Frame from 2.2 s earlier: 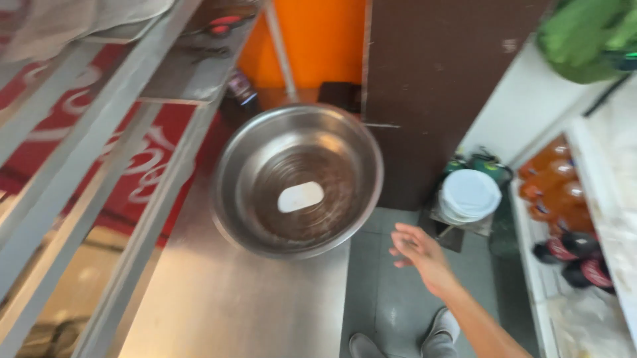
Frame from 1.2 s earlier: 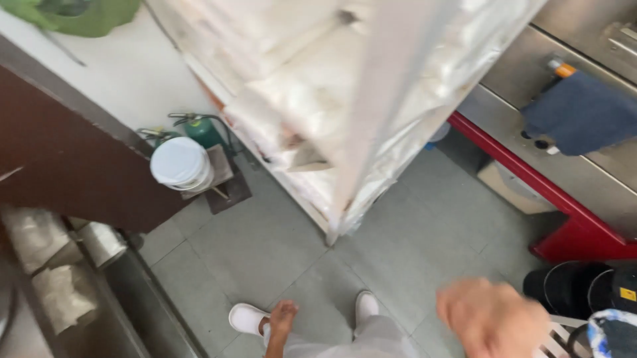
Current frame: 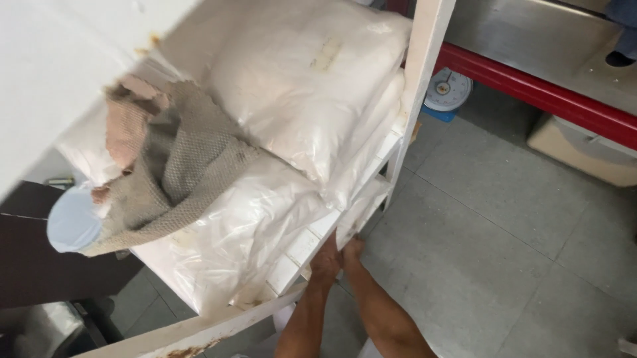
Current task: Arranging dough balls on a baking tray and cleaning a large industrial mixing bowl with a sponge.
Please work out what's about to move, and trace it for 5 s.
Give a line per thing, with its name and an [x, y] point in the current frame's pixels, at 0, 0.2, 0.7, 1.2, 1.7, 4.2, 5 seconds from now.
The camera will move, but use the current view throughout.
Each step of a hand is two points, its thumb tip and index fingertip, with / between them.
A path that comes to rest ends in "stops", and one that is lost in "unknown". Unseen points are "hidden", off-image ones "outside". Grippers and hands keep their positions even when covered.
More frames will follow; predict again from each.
large clear plastic ingredient bag: [353, 225] [353, 238] [458, 307] outside hidden outside outside
left hand: [341, 246]/[330, 218] [343, 248]/[333, 226] [347, 253]/[341, 219] outside outside outside outside
right hand: [355, 228]/[351, 232] [367, 218]/[358, 226] [438, 315]/[445, 315] outside unknown

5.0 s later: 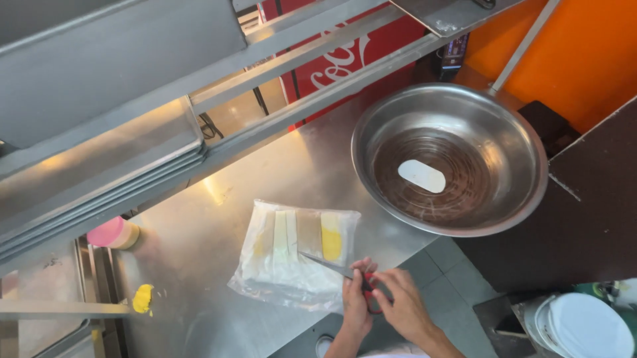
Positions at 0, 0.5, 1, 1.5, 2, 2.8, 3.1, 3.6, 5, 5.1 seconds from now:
large clear plastic ingredient bag: [296, 255] [296, 255] [304, 253] [300, 257] [294, 265] [283, 264] [297, 252] [296, 250] [286, 253] [288, 250]
red and black scissors: [350, 275] [416, 295] [394, 314] [382, 313] [332, 304] [286, 298] [287, 298] [283, 301] [384, 221] [384, 221]
thin clear plastic strip: hidden hidden hidden hidden [317, 317] [298, 343] [312, 327] [319, 326] hidden hidden
left hand: [356, 270]/[362, 263] [333, 323]/[331, 321] [345, 313]/[350, 319] [343, 314]/[347, 323] [334, 334]/[336, 337] [234, 350]/[247, 348] [232, 298]/[232, 296] [226, 309]/[229, 305] [277, 322]/[277, 331] [250, 319]/[253, 324]
right hand: [376, 291]/[373, 276] [434, 310]/[429, 311] [410, 322]/[410, 329] [389, 326]/[394, 330] [332, 317]/[339, 318] [280, 313]/[288, 315] [283, 311]/[291, 313] [283, 316]/[287, 314] [326, 206]/[327, 199] [345, 231]/[344, 227]

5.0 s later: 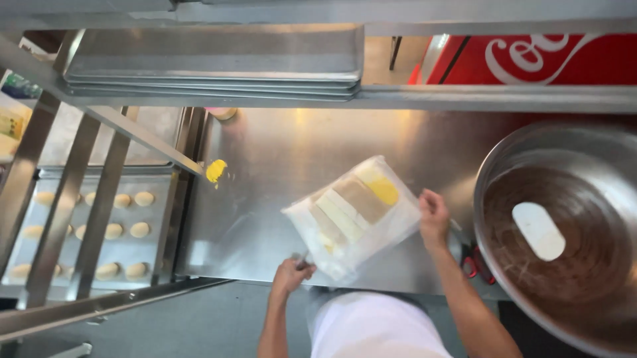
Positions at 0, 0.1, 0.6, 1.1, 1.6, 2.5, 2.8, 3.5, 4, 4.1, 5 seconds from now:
large clear plastic ingredient bag: [353, 214] [357, 212] [345, 216] [333, 213] [333, 212] [337, 209] [336, 211] [337, 205] [330, 215] [330, 219] [333, 214]
red and black scissors: [470, 254] [470, 254] [470, 254] [470, 254] [470, 254] [470, 254] [470, 254] [470, 254] [470, 254] [470, 254] [468, 240]
white packet with yellow butter pouch: hidden hidden hidden hidden [427, 225] [537, 218] stops
beige, brown and white sachet strip: hidden hidden hidden hidden hidden hidden hidden hidden [379, 205] [413, 251] [612, 255]
sachet strip with yellow butter: hidden hidden hidden hidden hidden [323, 199] [323, 199] [323, 199] [323, 199] [323, 199] [360, 208]
thin clear plastic strip: hidden hidden [261, 267] [255, 295] [266, 293] [289, 294] [286, 294] [280, 293] [267, 287] [262, 285] hidden
left hand: [314, 268]/[310, 274] [296, 252]/[294, 256] [302, 209]/[299, 207] [290, 230]/[288, 232] [287, 229]/[285, 231] [287, 230]/[286, 231] [286, 228]/[284, 230] [285, 229]/[285, 228] [284, 225]/[282, 229] [285, 224]/[283, 229] [375, 268]/[371, 241]
right hand: [422, 199]/[427, 192] [424, 234]/[425, 228] [327, 235]/[352, 226] [342, 263]/[356, 251] [420, 248]/[437, 243] [357, 243]/[354, 238] [359, 247]/[363, 242] [350, 209]/[349, 205] [364, 223]/[366, 219] [420, 247]/[432, 236] [472, 266]/[465, 260]

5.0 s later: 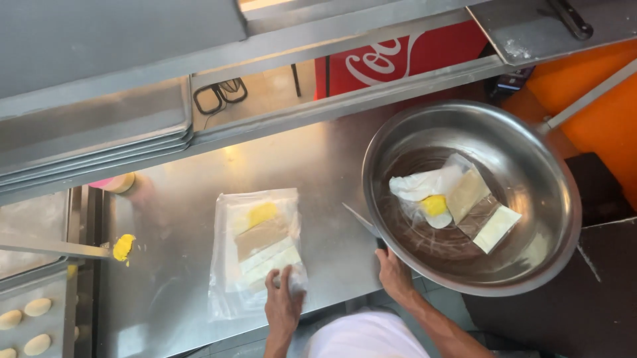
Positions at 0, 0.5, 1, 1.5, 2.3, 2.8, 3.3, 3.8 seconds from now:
large clear plastic ingredient bag: [257, 254] [260, 245] outside outside outside outside outside outside
red and black scissors: [376, 237] [371, 255] outside outside outside outside outside outside
sachet strip with yellow butter: [264, 242] [265, 243] outside outside outside outside outside outside
left hand: [302, 293]/[290, 268] [254, 301]/[258, 296] outside outside outside outside outside outside
right hand: [387, 259]/[380, 256] [382, 264]/[384, 258] outside outside outside outside outside outside

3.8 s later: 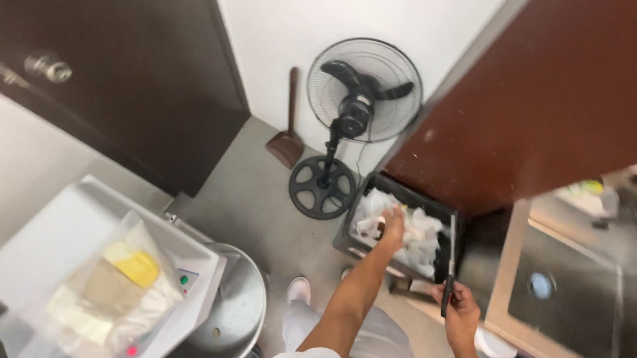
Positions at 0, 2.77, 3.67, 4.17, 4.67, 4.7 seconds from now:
red and black scissors: [450, 276] [342, 195] outside outside outside outside
sachet strip with yellow butter: [111, 288] [85, 305] outside outside outside outside
left hand: [394, 205]/[388, 209] [142, 270]/[124, 265] outside outside outside outside
right hand: [436, 290]/[446, 283] [337, 207]/[335, 197] outside outside outside outside

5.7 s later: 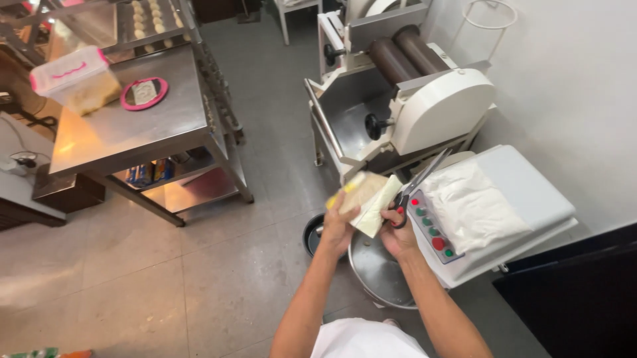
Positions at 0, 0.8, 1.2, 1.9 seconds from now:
red and black scissors: [407, 194] [370, 210] [372, 220] [393, 255]
sachet strip with yellow butter: [368, 199] [342, 208] [345, 216] [371, 221]
left hand: [364, 207]/[347, 190] [340, 227]/[332, 196] [345, 227]/[330, 207] [367, 236]/[359, 215]
right hand: [380, 210]/[388, 205] [353, 220]/[357, 214] [358, 228]/[364, 224] [400, 262]/[391, 269]

